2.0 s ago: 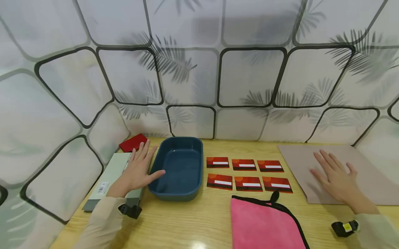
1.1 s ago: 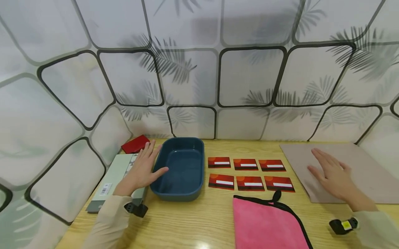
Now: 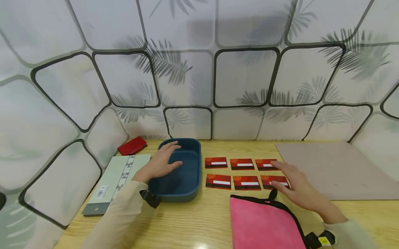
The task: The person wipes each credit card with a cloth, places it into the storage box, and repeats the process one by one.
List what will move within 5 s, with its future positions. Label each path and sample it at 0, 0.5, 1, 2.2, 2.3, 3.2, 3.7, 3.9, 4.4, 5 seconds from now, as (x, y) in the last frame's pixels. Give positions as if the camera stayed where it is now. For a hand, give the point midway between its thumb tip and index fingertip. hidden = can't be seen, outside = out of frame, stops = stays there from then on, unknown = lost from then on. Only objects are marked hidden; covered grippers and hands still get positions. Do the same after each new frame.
red credit card: (216, 163) (216, 163) (216, 163) (216, 163) (216, 163) (218, 164) (217, 165) (218, 161) (220, 155) (220, 155)
left hand: (181, 154) (199, 152) (219, 150) (225, 156) (225, 156) (223, 163) (222, 165) (225, 159) (230, 150) (225, 147)
right hand: (269, 174) (252, 199) (246, 214) (243, 217) (243, 217) (243, 217) (243, 217) (243, 217) (242, 214) (244, 212)

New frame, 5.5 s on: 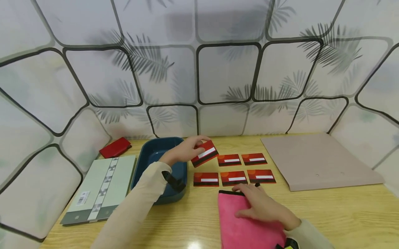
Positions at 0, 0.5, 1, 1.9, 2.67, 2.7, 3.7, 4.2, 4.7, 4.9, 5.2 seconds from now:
red credit card: (204, 154) (189, 152) (185, 161) (199, 163) (207, 174) (207, 173) (206, 169) (206, 167) (209, 162) stops
pink cloth with black trim: (251, 222) (253, 222) (255, 218) (246, 210) (235, 198) (235, 197) (229, 191) (237, 185) (254, 175) (254, 176) (244, 182)
left hand: (208, 144) (193, 143) (189, 152) (194, 159) (204, 166) (204, 167) (203, 167) (201, 164) (195, 160) stops
right hand: (233, 202) (236, 210) (237, 199) (232, 183) (221, 176) (221, 176) (208, 171) (217, 164) (235, 154) (238, 154) (229, 156)

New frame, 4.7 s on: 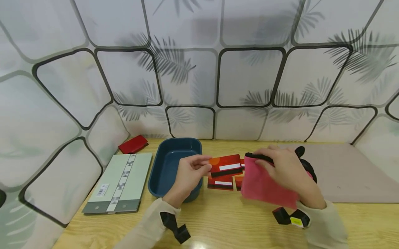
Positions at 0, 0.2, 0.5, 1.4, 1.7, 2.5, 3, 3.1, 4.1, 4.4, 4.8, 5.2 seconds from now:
red credit card: (226, 165) (225, 165) (226, 165) (221, 171) (226, 173) (231, 172) (222, 173) (222, 172) (231, 172) (231, 170) (230, 168) (230, 165)
pink cloth with black trim: (272, 182) (273, 183) (262, 188) (251, 195) (256, 190) (275, 196) (252, 191) (251, 191) (264, 183) (269, 181) (285, 182) (276, 188)
left hand: (212, 162) (211, 161) (213, 162) (221, 171) (219, 171) (218, 169) (222, 173) (223, 173) (219, 170) (218, 168) (215, 165) (217, 164)
right hand: (253, 159) (256, 160) (247, 161) (234, 173) (241, 168) (258, 169) (237, 172) (236, 172) (248, 161) (254, 159) (267, 158) (259, 163)

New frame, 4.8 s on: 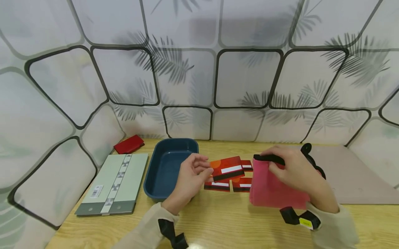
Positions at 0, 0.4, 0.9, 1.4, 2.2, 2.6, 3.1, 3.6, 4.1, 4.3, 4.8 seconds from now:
red credit card: (227, 169) (227, 166) (220, 172) (218, 172) (228, 173) (227, 172) (226, 169) (227, 171) (219, 172) (219, 173) (224, 176)
pink cloth with black trim: (282, 183) (273, 190) (253, 190) (249, 192) (265, 186) (273, 182) (278, 183) (261, 189) (252, 191) (251, 193) (256, 192)
left hand: (211, 166) (213, 165) (218, 170) (219, 173) (216, 171) (213, 169) (213, 167) (215, 168) (220, 172) stops
right hand: (263, 160) (256, 164) (235, 170) (230, 172) (247, 163) (255, 159) (260, 158) (241, 168) (231, 173) (230, 174) (235, 171)

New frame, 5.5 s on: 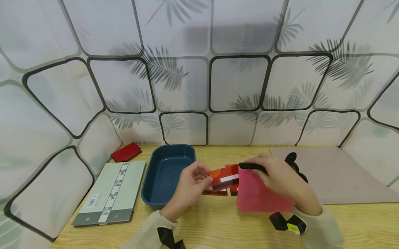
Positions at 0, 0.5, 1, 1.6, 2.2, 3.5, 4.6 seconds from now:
red credit card: (225, 178) (225, 177) (224, 175) (217, 178) (226, 177) (222, 166) (228, 178)
pink cloth with black trim: (267, 188) (274, 186) (266, 194) (249, 197) (265, 188) (275, 183) (267, 189)
left hand: (212, 177) (212, 175) (212, 173) (219, 178) (214, 176) (209, 167) (219, 174)
right hand: (247, 167) (254, 163) (243, 172) (227, 178) (244, 167) (258, 160) (248, 168)

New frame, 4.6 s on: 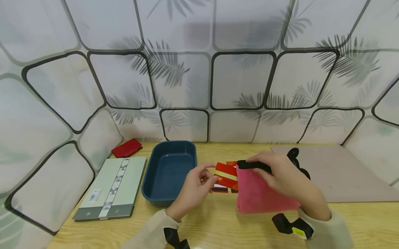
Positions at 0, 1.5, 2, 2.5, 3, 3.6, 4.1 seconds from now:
red credit card: (228, 176) (224, 176) (230, 171) (228, 170) (219, 171) (218, 170) (218, 174)
pink cloth with black trim: (267, 188) (256, 189) (274, 179) (276, 187) (250, 191) stops
right hand: (249, 167) (236, 167) (253, 157) (255, 163) (233, 172) (228, 170) (230, 168)

